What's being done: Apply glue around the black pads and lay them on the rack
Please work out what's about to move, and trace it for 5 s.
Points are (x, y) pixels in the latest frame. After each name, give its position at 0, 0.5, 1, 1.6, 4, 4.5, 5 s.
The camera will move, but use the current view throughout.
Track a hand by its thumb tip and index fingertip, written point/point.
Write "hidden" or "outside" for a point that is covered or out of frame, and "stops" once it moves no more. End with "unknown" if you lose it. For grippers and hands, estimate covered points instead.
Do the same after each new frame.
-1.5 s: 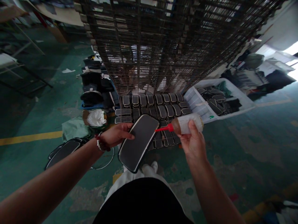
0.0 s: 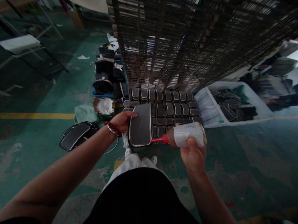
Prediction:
glue bottle with red nozzle: (185, 135) (176, 134) (186, 113) (213, 118) hidden (212, 151) (180, 146)
black pad with white trim: (141, 126) (143, 122) (158, 133) (169, 135) (153, 108) stops
left hand: (137, 117)/(142, 113) (137, 117)/(138, 113) (156, 130)/(160, 122) (175, 131)/(178, 124) (158, 110)/(157, 110) unknown
right hand: (189, 136)/(191, 127) (184, 129)/(180, 128) (188, 111)/(190, 110) (218, 118)/(217, 112) unknown

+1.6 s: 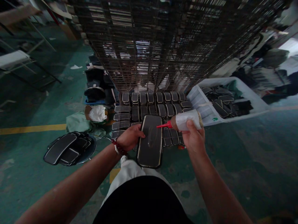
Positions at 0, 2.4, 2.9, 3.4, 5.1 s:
glue bottle with red nozzle: (186, 121) hidden (200, 153) (164, 151) (167, 151)
black pad with white trim: (151, 141) (145, 111) stops
black pad with white trim: (60, 148) (60, 148) (60, 148) (65, 146) (66, 140)
left hand: (146, 139)/(152, 130) (149, 113)/(147, 113) unknown

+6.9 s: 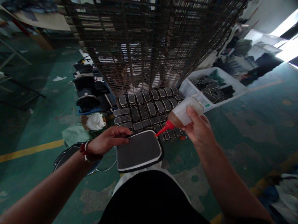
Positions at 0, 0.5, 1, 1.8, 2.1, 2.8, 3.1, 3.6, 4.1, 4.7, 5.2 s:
glue bottle with red nozzle: (185, 112) (187, 118) (184, 114) (188, 112) (189, 108) (184, 113) (182, 117) (177, 122) (179, 122) (177, 122) (176, 121)
black pad with white trim: (139, 151) (137, 146) (138, 147) (138, 135) (141, 133) (143, 135) (142, 136) (139, 135) (135, 128) (136, 123) (136, 124)
left hand: (131, 142)/(133, 140) (128, 139)/(129, 134) (129, 139)/(131, 134) (129, 130)/(129, 128) (134, 129)/(134, 126) (137, 128)/(138, 123) (136, 126)/(138, 122) (132, 123)/(135, 119) (125, 121)/(129, 115) (122, 123)/(126, 118) (123, 124)/(126, 118)
right hand: (189, 107)/(185, 110) (191, 112)/(186, 114) (189, 107)/(185, 109) (194, 105)/(190, 107) (195, 103)/(192, 104) (188, 107)/(185, 109) (184, 112)/(182, 113) (179, 120)/(179, 117) (181, 121)/(181, 114) (180, 120)/(183, 112) (178, 120)/(181, 111)

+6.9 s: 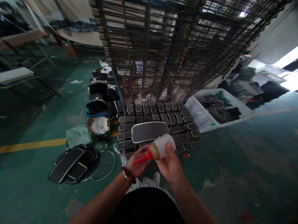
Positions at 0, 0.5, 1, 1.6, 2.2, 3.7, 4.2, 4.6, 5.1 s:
glue bottle with red nozzle: (161, 147) (159, 146) (199, 121) (194, 127) (193, 129) (181, 145) (182, 149) (181, 146) (183, 128)
black pad with white trim: (150, 132) (143, 140) (143, 143) (143, 145) (143, 146) (139, 149) (138, 142) (139, 137) (154, 143)
left hand: (147, 151)/(146, 146) (139, 134)/(144, 124) (130, 137)/(136, 126) (132, 151)/(142, 142) (134, 151)/(143, 143) (137, 141)/(142, 136) (134, 135)/(138, 129) (132, 133)/(135, 128) (150, 143)/(152, 134)
right hand: (168, 143)/(164, 139) (159, 139)/(156, 135) (207, 116)/(204, 114) (200, 122)/(196, 121) (199, 124)/(196, 124) (183, 146)/(185, 136) (184, 152)/(187, 138) (183, 147)/(187, 137) (187, 123)/(186, 123)

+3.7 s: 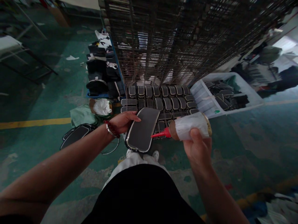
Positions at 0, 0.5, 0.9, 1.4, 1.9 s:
glue bottle with red nozzle: (189, 127) (189, 131) (188, 128) (191, 111) (205, 116)
black pad with white trim: (143, 129) (141, 123) (143, 118) (158, 125) (181, 125)
left hand: (141, 122)/(146, 117) (137, 116)/(142, 110) (135, 114)/(138, 109) (153, 125)/(156, 116) (179, 126)/(180, 117)
right hand: (192, 128)/(194, 118) (192, 134)/(196, 120) (190, 129)/(195, 120) (197, 105)/(195, 106) (210, 114)/(206, 111)

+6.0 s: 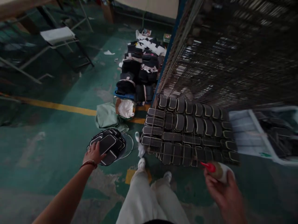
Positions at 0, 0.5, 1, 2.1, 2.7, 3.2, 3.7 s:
glue bottle with red nozzle: (221, 172) (225, 179) (262, 203) hidden hidden hidden outside
black pad with white trim: (103, 146) (102, 144) (135, 178) outside outside outside outside
left hand: (105, 152)/(99, 142) (104, 149)/(96, 139) (150, 166)/(147, 148) outside outside outside outside
right hand: (225, 172)/(218, 167) (230, 178)/(224, 172) (273, 205)/(261, 194) unknown

